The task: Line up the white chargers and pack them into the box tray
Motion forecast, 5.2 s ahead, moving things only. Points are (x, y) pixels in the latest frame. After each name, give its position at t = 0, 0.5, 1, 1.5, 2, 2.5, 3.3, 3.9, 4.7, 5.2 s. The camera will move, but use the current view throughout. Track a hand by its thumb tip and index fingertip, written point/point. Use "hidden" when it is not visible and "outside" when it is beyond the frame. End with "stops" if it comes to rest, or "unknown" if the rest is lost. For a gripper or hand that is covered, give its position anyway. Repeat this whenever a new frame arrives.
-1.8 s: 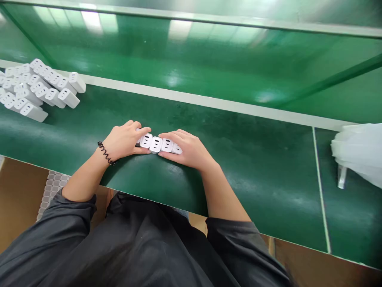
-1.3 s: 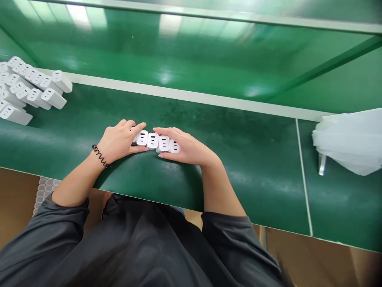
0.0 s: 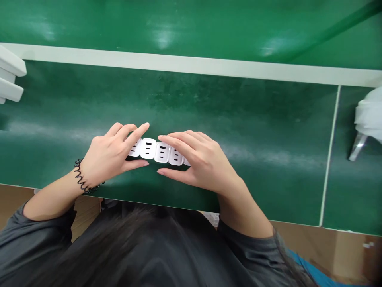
white charger: hidden (121, 146) (121, 146) (118, 143) (124, 104) (124, 114) (124, 114) (124, 114) (125, 105) (104, 109)
white charger: (135, 147) (135, 147) (135, 147) (135, 147) (135, 147) (135, 147) (137, 158) (139, 158) (137, 153) (137, 153)
white charger: (148, 148) (148, 148) (148, 148) (148, 148) (148, 148) (148, 148) (151, 158) (152, 158) (150, 156) (150, 156)
white charger: (162, 152) (163, 150) (188, 156) (188, 156) (188, 156) (160, 146) (165, 159) (166, 159) (164, 157) (164, 157)
white charger: (175, 155) (177, 154) (196, 111) (196, 110) (196, 110) (196, 110) (196, 110) (196, 110) (186, 109) (120, 110)
white charger: (187, 160) (189, 159) (211, 119) (209, 120) (209, 120) (209, 120) (209, 120) (209, 120) (200, 114) (136, 110)
left hand: (145, 158)/(146, 125) (133, 160)/(137, 124) (125, 160)/(132, 126) (118, 152)/(121, 135) (127, 117)/(119, 87) (139, 173)/(137, 136) (149, 169)/(152, 147) (149, 166)/(152, 146) (128, 119)/(124, 97) (125, 125)/(111, 89)
right hand: (158, 167)/(158, 139) (163, 157)/(161, 139) (194, 120)/(202, 96) (193, 137)/(195, 120) (174, 171)/(175, 138) (152, 162)/(152, 129) (159, 166)/(154, 150) (158, 167)/(152, 150) (182, 121)/(189, 96) (136, 119)/(141, 82)

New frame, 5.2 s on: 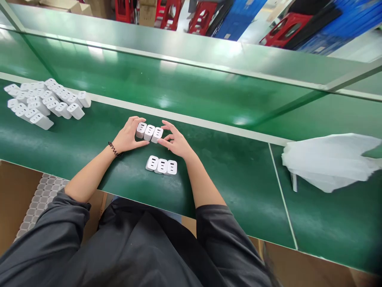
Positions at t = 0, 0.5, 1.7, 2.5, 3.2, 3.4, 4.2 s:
white charger: (141, 130) hidden (85, 107) stops
white charger: (149, 132) hidden (93, 103) stops
white charger: (158, 135) (153, 135) (99, 106) stops
left hand: (147, 143)/(145, 121) (157, 143)/(160, 130) (165, 175)/(169, 157) (173, 176)/(177, 156) (166, 182)/(175, 151) (164, 180)/(173, 148) (168, 174)/(176, 151)
right hand: (157, 139)/(161, 121) (173, 125)/(165, 123) stops

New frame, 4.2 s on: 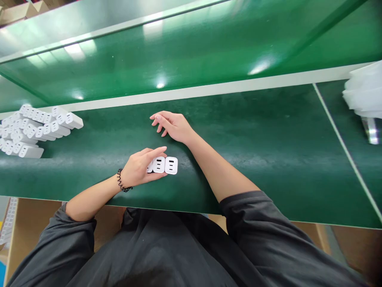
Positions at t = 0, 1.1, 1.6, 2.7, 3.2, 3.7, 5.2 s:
white charger: (149, 166) (143, 163) (142, 158) (144, 159) (144, 160) (143, 158) (134, 154)
white charger: (159, 164) (153, 162) (151, 156) (153, 158) (153, 158) (153, 158) (138, 146)
white charger: (171, 165) (166, 161) (162, 155) (165, 159) (165, 159) (165, 158) (145, 135)
left hand: (168, 174)/(167, 147) (164, 169)/(160, 150) (162, 164)/(157, 140) (161, 166)/(162, 149) (161, 166)/(163, 150) (159, 176)/(160, 140) (138, 133)/(144, 131)

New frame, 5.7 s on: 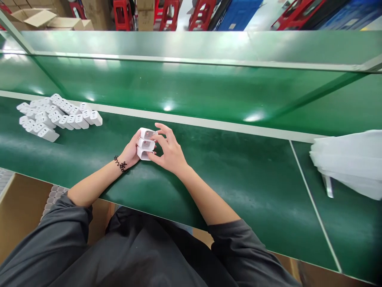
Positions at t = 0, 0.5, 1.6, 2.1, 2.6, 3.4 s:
white charger: (147, 145) (155, 155) hidden hidden hidden hidden
left hand: (141, 127)/(150, 135) (151, 157)/(155, 145) (92, 209)/(87, 205) (99, 206)/(97, 198) (96, 212)/(91, 211) (92, 211)/(98, 208)
right hand: (151, 151)/(150, 141) (150, 158)/(153, 148) (150, 167)/(143, 153) (150, 167)/(143, 156) stops

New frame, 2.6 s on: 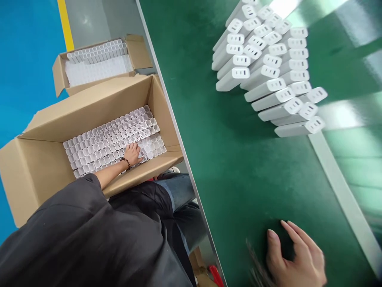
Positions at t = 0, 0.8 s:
left hand: (143, 157)/(139, 151) (140, 153)/(145, 156)

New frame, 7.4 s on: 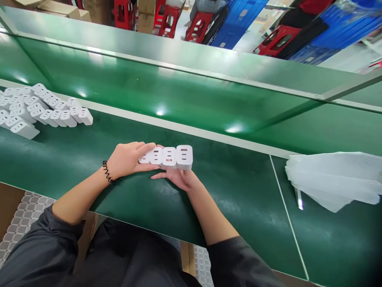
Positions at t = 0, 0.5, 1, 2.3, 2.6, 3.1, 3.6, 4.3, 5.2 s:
white charger: hidden hidden hidden (134, 160) (135, 160) (135, 161) (135, 160) (134, 161) (142, 163)
white charger: (144, 157) (146, 165) stops
white charger: (156, 155) (153, 164) stops
white charger: (169, 156) (170, 165) (167, 178) (167, 178) (167, 178) (166, 171) (169, 175) hidden hidden
white charger: (184, 156) (178, 154) (179, 158) (169, 168) (169, 170) (178, 168) (178, 174) (170, 169) (181, 175)
left hand: (159, 166)/(153, 149) (151, 171)/(148, 158) (151, 174)/(152, 154) (129, 176)/(144, 148) (126, 169)/(143, 147) (136, 172)/(148, 151) (130, 171)/(143, 147) (134, 172)/(145, 147) (135, 171)/(146, 149)
right hand: (178, 162)/(156, 150) (173, 157)/(172, 151) (180, 160)/(175, 155) (172, 164)/(161, 160) (176, 176)/(163, 159) (168, 174)/(167, 149) (171, 184)/(164, 159) (161, 167)/(165, 156) (174, 178)/(166, 162)

